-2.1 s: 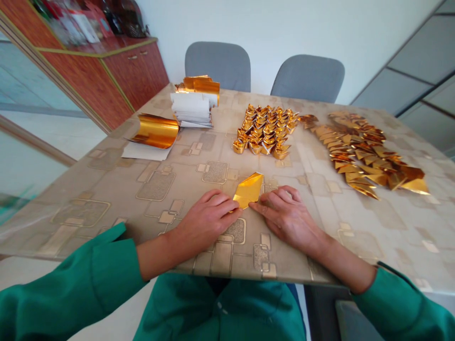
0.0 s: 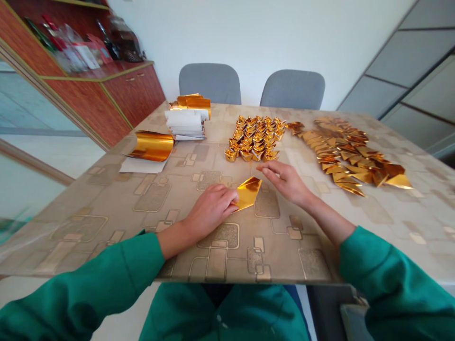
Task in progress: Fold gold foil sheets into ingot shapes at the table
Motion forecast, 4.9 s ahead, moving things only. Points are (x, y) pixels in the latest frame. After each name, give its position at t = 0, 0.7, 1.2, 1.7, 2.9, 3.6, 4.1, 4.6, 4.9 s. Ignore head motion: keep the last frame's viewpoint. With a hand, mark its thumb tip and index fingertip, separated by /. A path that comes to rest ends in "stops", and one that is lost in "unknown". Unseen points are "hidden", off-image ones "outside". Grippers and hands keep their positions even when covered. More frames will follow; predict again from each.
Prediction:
left hand: (238, 206)/(234, 206) (237, 205)/(242, 192) (243, 202)/(245, 203) (241, 211)/(244, 210) (240, 211)/(247, 202) (238, 215)/(246, 206) (231, 207)/(241, 203) (233, 214)/(243, 208) (237, 210)/(243, 207)
right hand: (263, 171)/(257, 174) (253, 190)/(255, 190) (265, 200)/(261, 205) (257, 206)/(258, 207) (250, 193)/(254, 194) (250, 193)/(253, 195) (247, 196)/(253, 194) stops

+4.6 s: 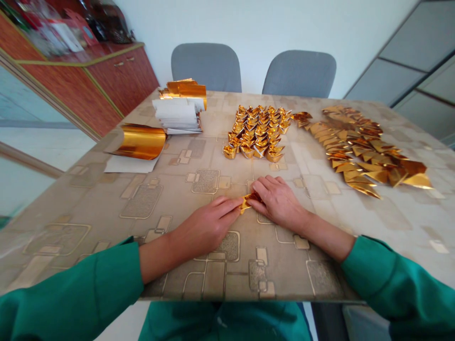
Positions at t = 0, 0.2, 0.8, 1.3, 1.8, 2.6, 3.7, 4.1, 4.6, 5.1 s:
folded gold foil sheet: (246, 202) (248, 200) (253, 198) (253, 200) (252, 199) (248, 200) (252, 192) (253, 198) (248, 190) (250, 197)
left hand: (233, 220)/(244, 212) (237, 215)/(244, 211) (238, 219)/(251, 209) (237, 217)/(249, 205) (239, 219)/(249, 206) (243, 203)/(241, 196) (246, 192)/(244, 194) (252, 197)/(247, 197) (249, 194)/(245, 190) (246, 196)/(247, 194)
right hand: (247, 200)/(255, 196) (249, 200)/(254, 195) (253, 200)/(256, 195) (259, 198)/(260, 200) (262, 196)/(263, 200) (261, 195)/(257, 194) (276, 175)/(268, 176) (266, 185)/(267, 192) (264, 198)/(259, 182) (261, 207)/(252, 207)

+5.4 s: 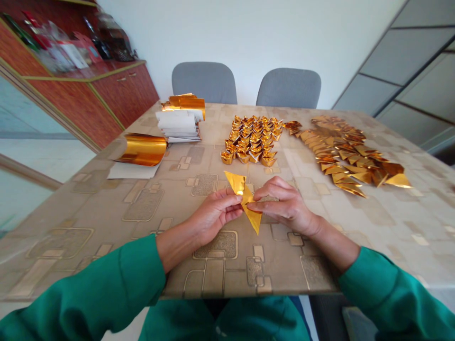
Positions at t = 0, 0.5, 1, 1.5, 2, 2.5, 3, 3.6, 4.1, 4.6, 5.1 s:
folded gold foil sheet: (245, 199) (244, 199) (239, 190) (244, 191) (241, 192) stops
left hand: (243, 199)/(241, 195) (244, 199)/(243, 192) (246, 198)/(241, 195) (252, 202)/(250, 197) (242, 193)/(238, 190) (249, 199)/(245, 197) stops
right hand: (256, 212)/(247, 210) (254, 214)/(247, 210) (252, 207)/(250, 205) (253, 196)/(261, 204) (253, 207)/(248, 193) (251, 216)/(250, 212) (250, 198)/(258, 202) (249, 197)/(259, 203) (247, 201)/(255, 205) (248, 201)/(255, 199) (245, 201)/(254, 197)

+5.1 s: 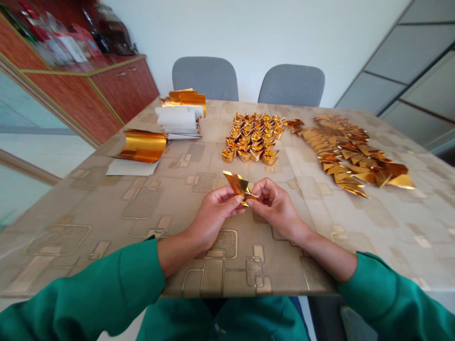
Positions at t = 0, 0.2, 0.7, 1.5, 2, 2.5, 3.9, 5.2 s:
left hand: (248, 197)/(246, 195) (247, 196)/(235, 192) (247, 197)/(235, 201) (245, 194)/(243, 186) (245, 194)/(243, 187) (244, 198)/(251, 189) (237, 188)/(233, 187) (245, 193)/(241, 195)
right hand: (246, 200)/(255, 196) (246, 198)/(253, 196) (241, 206)/(253, 204) (248, 196)/(258, 208) (249, 196)/(255, 212) (256, 191)/(261, 208) (256, 192)/(249, 184) (248, 207)/(246, 206)

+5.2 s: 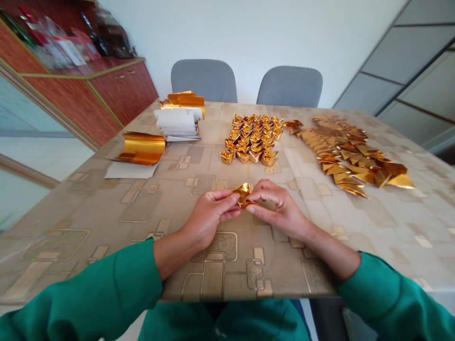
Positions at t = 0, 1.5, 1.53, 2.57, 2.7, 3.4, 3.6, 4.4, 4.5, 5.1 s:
right hand: (248, 208)/(246, 208) (249, 199)/(255, 202) (249, 199)/(255, 201) (248, 200)/(257, 206) (248, 201)/(256, 206) (249, 197)/(256, 202) (250, 195)/(257, 196) (251, 195)/(257, 201) (251, 195)/(257, 201) (249, 202)/(255, 211)

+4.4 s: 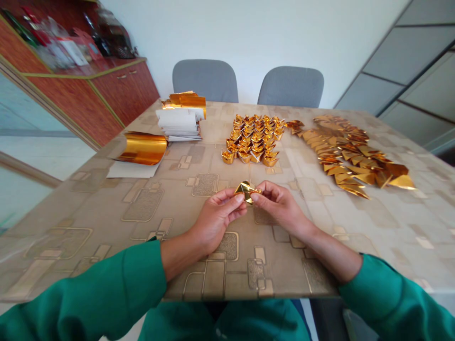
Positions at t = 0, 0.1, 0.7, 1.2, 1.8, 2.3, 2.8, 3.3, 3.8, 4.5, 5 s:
folded gold foil sheet: (246, 191) (246, 192) (246, 193) (246, 196) (246, 193) (247, 198) (250, 186) (246, 188) (253, 196) (259, 215) (257, 210)
left hand: (248, 197)/(242, 195) (249, 198)/(242, 195) (248, 199)/(240, 197) (246, 194)/(239, 198) (249, 199)/(240, 200) (247, 195)/(241, 198) (244, 191)/(237, 194) (245, 194)/(238, 194) (249, 198)/(243, 200) (255, 215)/(252, 215) (253, 211)/(246, 210)
right hand: (252, 195)/(258, 200) (252, 195)/(259, 201) (250, 202)/(256, 210) (252, 197)/(261, 211) (251, 200)/(255, 211) (250, 203)/(258, 215) (258, 189)/(257, 202) (252, 196)/(247, 204) (263, 187)/(252, 204) (261, 203)/(269, 215) (262, 204)/(270, 211)

